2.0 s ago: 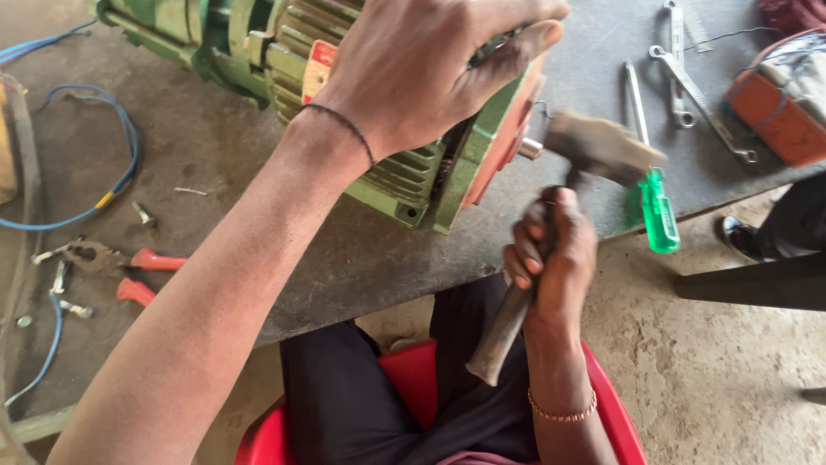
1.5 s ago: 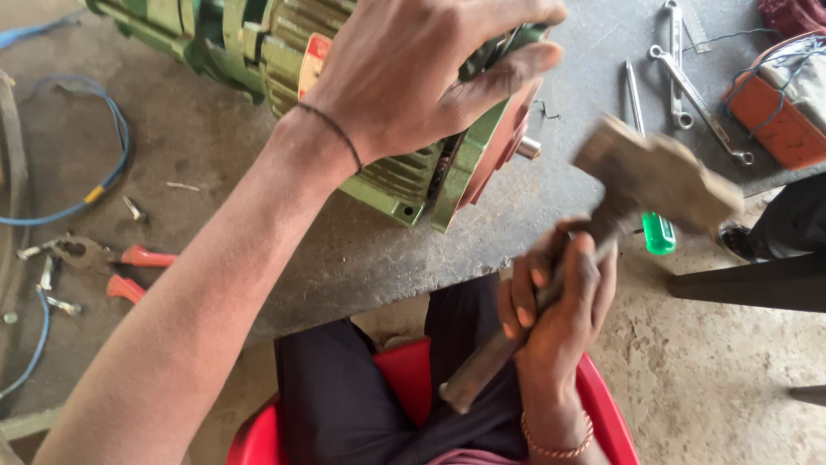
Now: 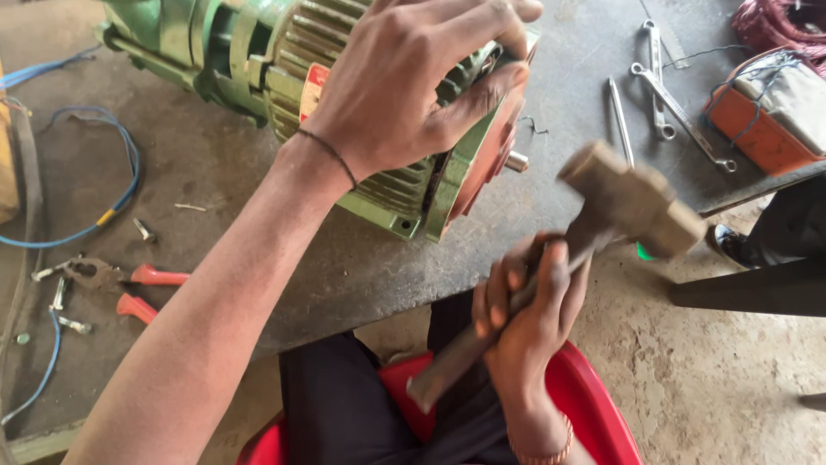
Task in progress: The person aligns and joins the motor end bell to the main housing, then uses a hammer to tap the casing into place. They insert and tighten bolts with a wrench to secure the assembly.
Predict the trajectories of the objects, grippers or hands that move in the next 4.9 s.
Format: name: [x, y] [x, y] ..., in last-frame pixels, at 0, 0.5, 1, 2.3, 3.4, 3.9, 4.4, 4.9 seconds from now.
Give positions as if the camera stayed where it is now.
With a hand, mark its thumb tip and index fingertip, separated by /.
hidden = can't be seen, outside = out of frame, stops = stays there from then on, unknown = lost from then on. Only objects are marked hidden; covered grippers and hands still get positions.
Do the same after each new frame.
metal hammer: [594, 232] [616, 242] [567, 193] [509, 264] [604, 203] [644, 229] [600, 283] [624, 243]
right hand: [560, 250]/[542, 243] [633, 213]/[614, 222] [563, 202]/[543, 217] [480, 290]/[474, 295] [577, 215]/[552, 209] [622, 221]/[597, 226] [573, 283]/[555, 291] [592, 256]/[566, 264]

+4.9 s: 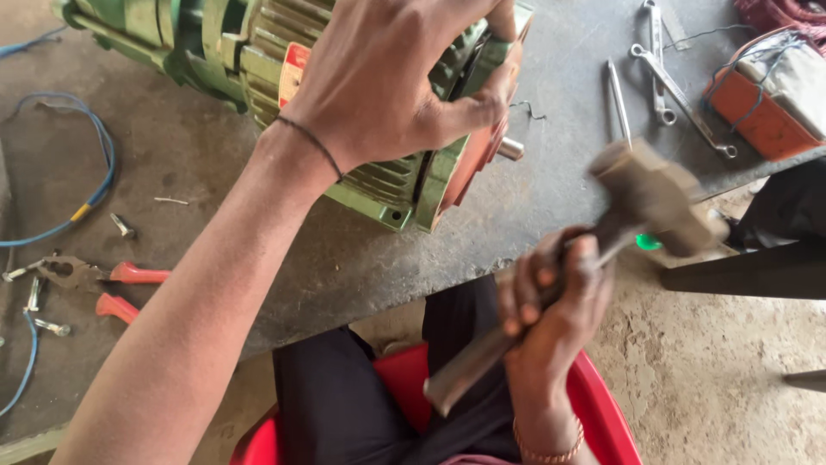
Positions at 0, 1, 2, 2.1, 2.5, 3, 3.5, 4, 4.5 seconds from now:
metal hammer: [613, 232] [584, 201] [619, 268] [575, 284] [589, 296] [557, 297] [551, 279] [568, 179] [586, 181]
green and red motor end bell: [474, 145] [469, 147] [486, 135] [486, 139] [499, 136] [526, 141] [504, 141] [491, 134] [517, 135]
left hand: [485, 89]/[487, 43] [500, 72]/[482, 41] [529, 45]/[502, 24] [532, 43]/[500, 25] [549, 30]/[527, 2] [567, 28]/outside [547, 39]/[535, 4] [537, 32]/[510, 20] [555, 34]/outside
right hand: [581, 246]/[555, 254] [566, 209]/[550, 214] [590, 264]/[572, 270] [541, 279]/[515, 286] [559, 291]/[538, 297] [524, 286]/[511, 304] [498, 278]/[490, 297] [543, 218]/[536, 224] [543, 208]/[533, 210]

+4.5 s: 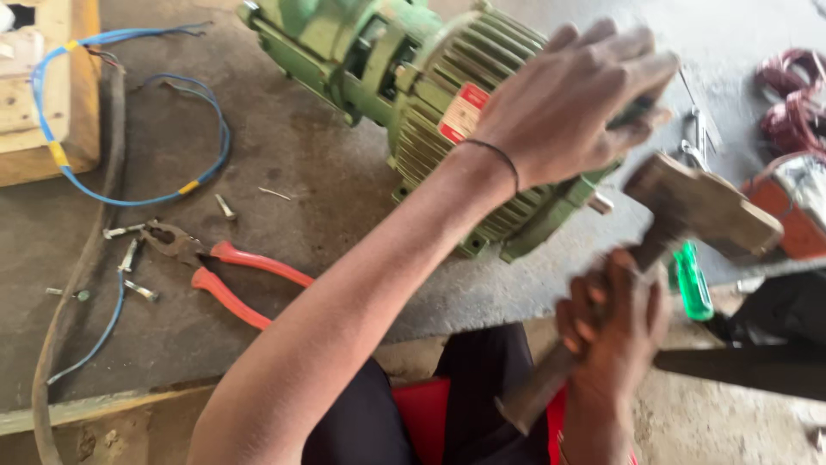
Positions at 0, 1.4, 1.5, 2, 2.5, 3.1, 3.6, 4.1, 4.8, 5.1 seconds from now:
metal hammer: [658, 243] [646, 241] [657, 228] [634, 205] stops
small steel bolt: [225, 207] [225, 207] [225, 207] [225, 207] hidden hidden hidden hidden [555, 203] [560, 202]
green and red motor end bell: [572, 196] [562, 192] [564, 193] [582, 187] [573, 186] [573, 186] [573, 186] [573, 186] [570, 180] [569, 179]
left hand: [651, 123]/[665, 73] [642, 121]/[620, 110] [646, 119]/[622, 107] [663, 102]/[658, 61] [229, 220]/[256, 194] [222, 217]/[245, 195] [404, 314]/[417, 307] [528, 376]/[540, 351] [634, 122]/[629, 110] [642, 122]/[636, 106]
right hand: [624, 258]/[613, 259] [612, 253]/[610, 252] [628, 241]/[633, 243] [630, 223]/[654, 193] [670, 255]/[636, 258] [676, 280]/[651, 270] [615, 339]/[600, 315] [548, 368]/[551, 339] [577, 219]/[594, 200] [576, 219]/[591, 200]

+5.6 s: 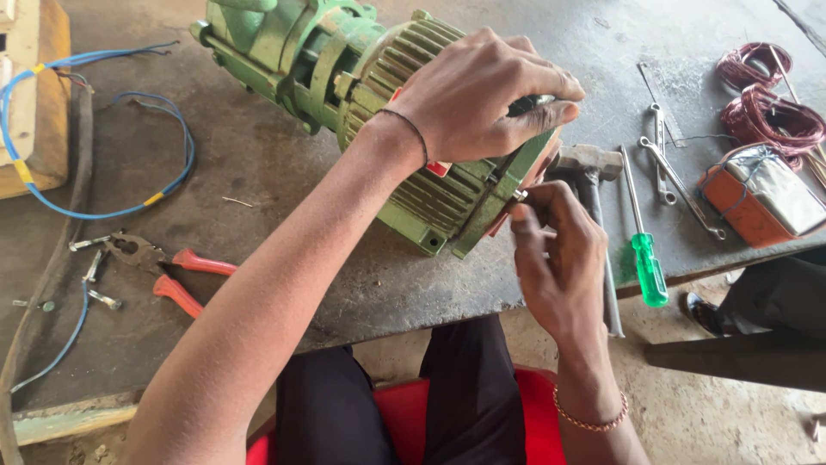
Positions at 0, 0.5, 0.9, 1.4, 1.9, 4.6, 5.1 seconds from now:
small steel bolt: [520, 195] [522, 188] [523, 189] [521, 189] hidden [503, 196] [503, 196]
small steel bolt: [105, 300] [105, 300] [105, 300] [105, 300] [105, 300] hidden [443, 354]
right hand: [529, 196]/[515, 207] [533, 181]/[517, 208] [539, 188]/[523, 202] [527, 192]/[523, 208] [545, 184]/[522, 223] [188, 343]/[184, 314] [464, 367]/[445, 348]

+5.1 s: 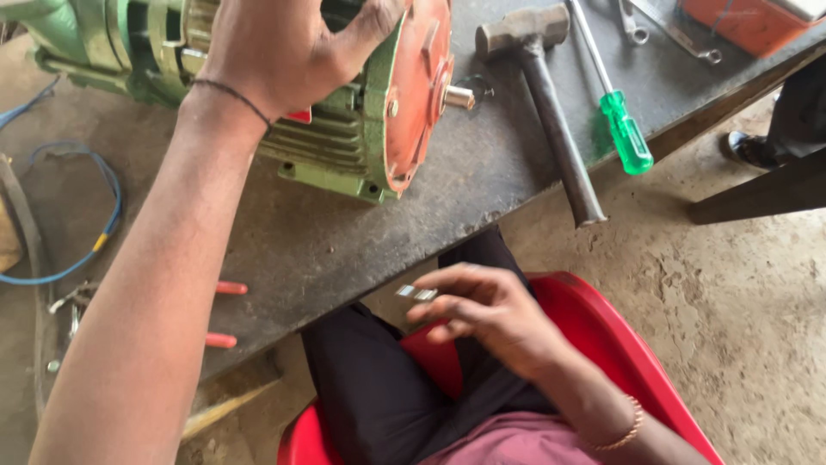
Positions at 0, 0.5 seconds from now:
small steel bolt: [417, 293] [503, 97]
right hand: [443, 299]/[423, 286] [518, 111]/[509, 95]

